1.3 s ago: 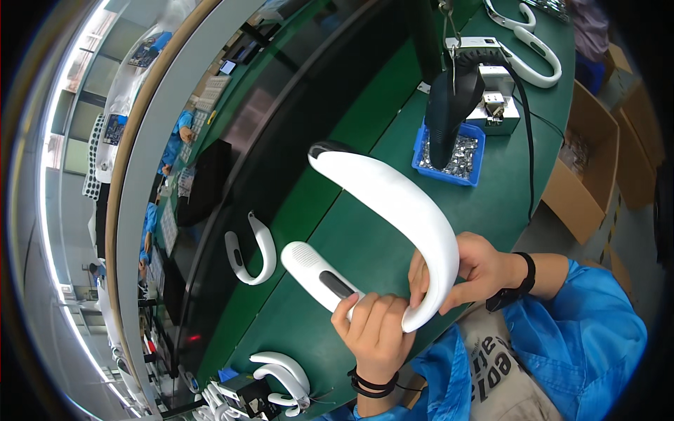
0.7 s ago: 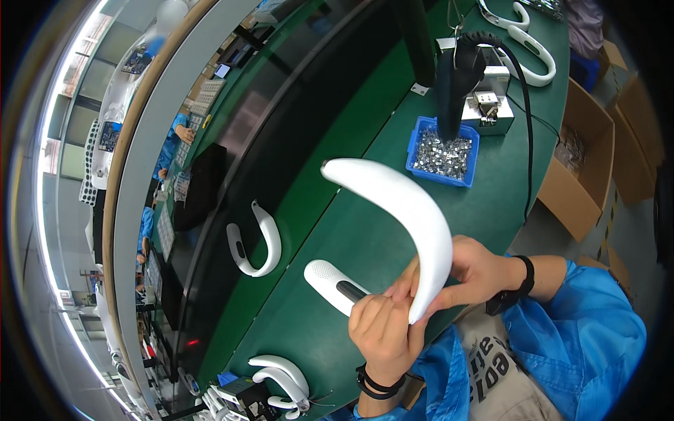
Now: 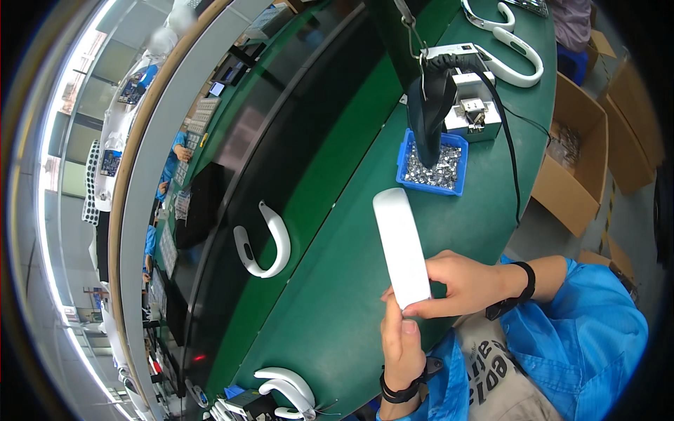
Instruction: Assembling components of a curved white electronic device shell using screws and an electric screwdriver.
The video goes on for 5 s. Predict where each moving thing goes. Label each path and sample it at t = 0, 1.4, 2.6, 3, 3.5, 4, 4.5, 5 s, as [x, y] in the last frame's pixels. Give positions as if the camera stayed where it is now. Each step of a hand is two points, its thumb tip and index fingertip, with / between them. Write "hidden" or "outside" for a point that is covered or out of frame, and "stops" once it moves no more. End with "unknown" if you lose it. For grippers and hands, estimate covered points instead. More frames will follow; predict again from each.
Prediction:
curved white device shell: [402, 250] [358, 82] stops
left hand: [409, 316]/[405, 280] [374, 205]/[352, 182] [376, 258]/[382, 248] [385, 258]/[387, 245] [405, 263]/[406, 247] [411, 265]/[406, 267] [401, 258]/[398, 259] [383, 254]/[383, 255]
right hand: [411, 312]/[399, 297] [437, 247]/[430, 253] [445, 164]/[442, 158] [447, 191]/[449, 192] [424, 192]/[423, 191] [415, 273]/[413, 268] [408, 260]/[409, 260] [388, 256]/[391, 254]

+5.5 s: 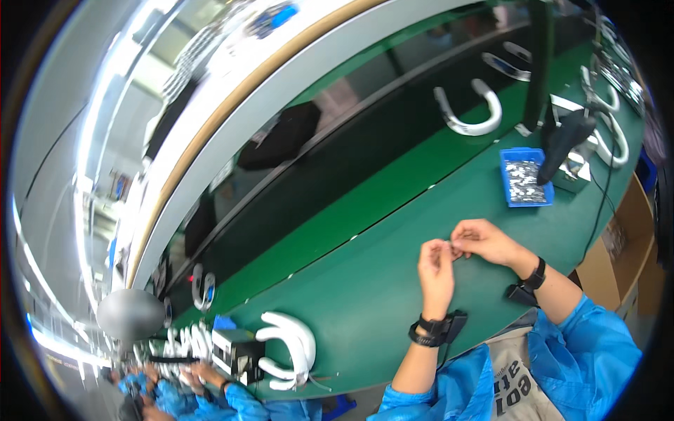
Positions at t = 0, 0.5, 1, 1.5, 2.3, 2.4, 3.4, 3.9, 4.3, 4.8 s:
right hand: [455, 244]/[454, 245] [445, 251]/[444, 255] [445, 252]/[446, 256] [556, 223]/[557, 218] [556, 216]/[557, 216] [556, 215]/[558, 214] [555, 205]/[558, 204] [552, 210]/[556, 206] [558, 223]/[558, 213] [559, 222]/[558, 211]

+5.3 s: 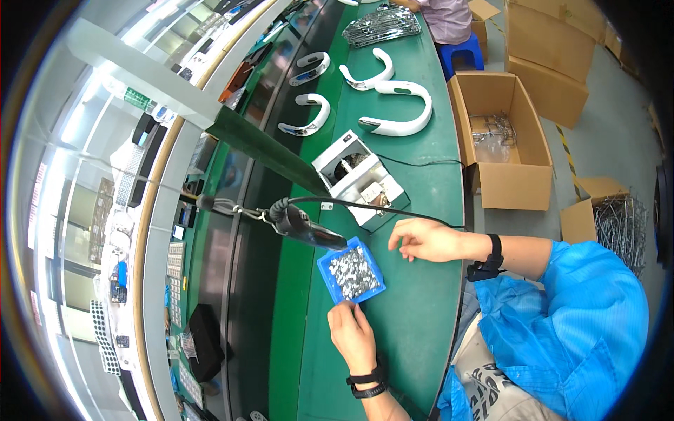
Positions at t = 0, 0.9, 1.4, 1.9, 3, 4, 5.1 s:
curved white device shell with exposed circuit board: [259, 414] [259, 414] [259, 414] [259, 414] [259, 414] [247, 373] [312, 363]
left hand: [357, 307]/[354, 308] [364, 330]/[364, 333] [346, 329]/[347, 331] [368, 299]/[366, 300] [350, 347]/[346, 345] [238, 388]/[235, 378] [354, 354]/[320, 344]
right hand: [407, 250]/[397, 249] [389, 245]/[380, 241] [382, 205]/[378, 202] [375, 179]/[363, 174] [359, 334]/[362, 336] [360, 334]/[363, 334] [374, 355]/[363, 356]

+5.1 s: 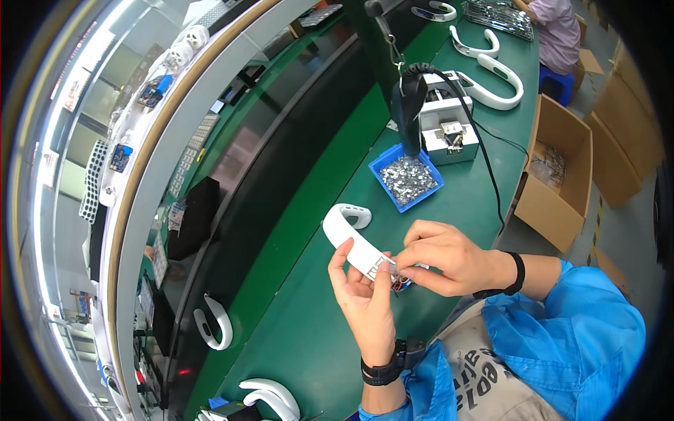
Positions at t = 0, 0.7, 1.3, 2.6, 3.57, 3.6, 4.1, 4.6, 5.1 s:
curved white device shell with exposed circuit board: [355, 245] [367, 237] [368, 230] [375, 245] [391, 234] [391, 231] [435, 260] [433, 259] [428, 265]
dark electric screwdriver: [409, 111] [409, 111] [409, 111] [424, 101] [473, 93] [477, 93] [448, 126] [443, 140] [424, 162]
left hand: [384, 265]/[350, 240] [400, 258]/[357, 229] [390, 259]/[353, 227] [383, 270]/[353, 247] [394, 260]/[367, 229] [395, 259]/[368, 229] [399, 253]/[391, 241] [399, 255]/[401, 252] [398, 256]/[398, 258]
right hand: [407, 272]/[399, 266] [408, 254]/[404, 253] [413, 258]/[407, 250] [417, 135]/[407, 111] [511, 73]/[443, 102] [520, 72]/[443, 103] [507, 105]/[381, 203] [470, 131]/[378, 215] [428, 174]/[356, 210]

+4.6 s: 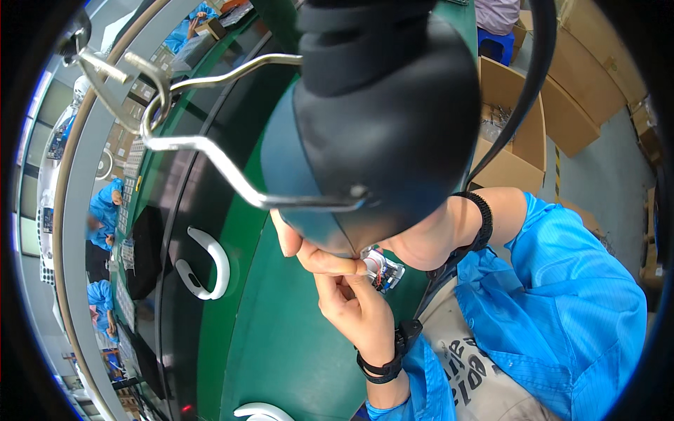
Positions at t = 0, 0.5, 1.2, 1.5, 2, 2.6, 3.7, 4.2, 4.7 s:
curved white device shell with exposed circuit board: [381, 269] [380, 276] [380, 274] [329, 247] [328, 250] [336, 235] [326, 230] [325, 228] [323, 225]
dark electric screwdriver: [366, 142] [346, 171] [309, 195] [427, 61] [376, 61] [445, 74] [477, 222] [478, 206] [472, 202]
left hand: [345, 259]/[347, 255] [344, 260]/[345, 260] [349, 257]/[343, 251] [346, 264]/[321, 236] [354, 260]/[318, 236] [376, 251]/[331, 221] [359, 260]/[330, 228] stops
right hand: [406, 131]/[297, 252] [347, 201]/[273, 243] [340, 240]/[272, 250] [496, 50]/[359, 93] [401, 45]/[358, 76] [517, 55]/[362, 125] [511, 225]/[400, 270] [562, 225]/[406, 243] [545, 211]/[417, 215]

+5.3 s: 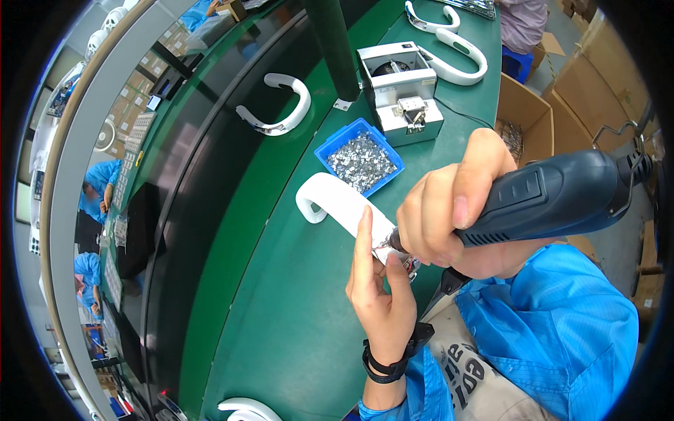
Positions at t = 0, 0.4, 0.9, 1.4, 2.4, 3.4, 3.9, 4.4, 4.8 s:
curved white device shell with exposed circuit board: [350, 210] [333, 201] [386, 269] [299, 286] [285, 274] [286, 266] [282, 269] [281, 270] [276, 270]
dark electric screwdriver: [532, 202] [502, 193] [419, 193] [420, 110] [374, 114] stops
left hand: [391, 255]/[361, 215] [391, 253]/[367, 223] [359, 263]/[353, 232] [267, 309]/[257, 256] [316, 289]/[262, 266] [326, 281]/[268, 264] [312, 298]/[265, 264] [307, 300]/[264, 267] [305, 300]/[262, 266]
right hand: [570, 198]/[472, 215] [481, 184]/[381, 248] [484, 229]/[305, 234] [416, 153]/[404, 103] [348, 320]/[346, 307] [344, 293]/[333, 288] [341, 290]/[329, 287] [357, 303]/[341, 296] [351, 305]/[340, 296]

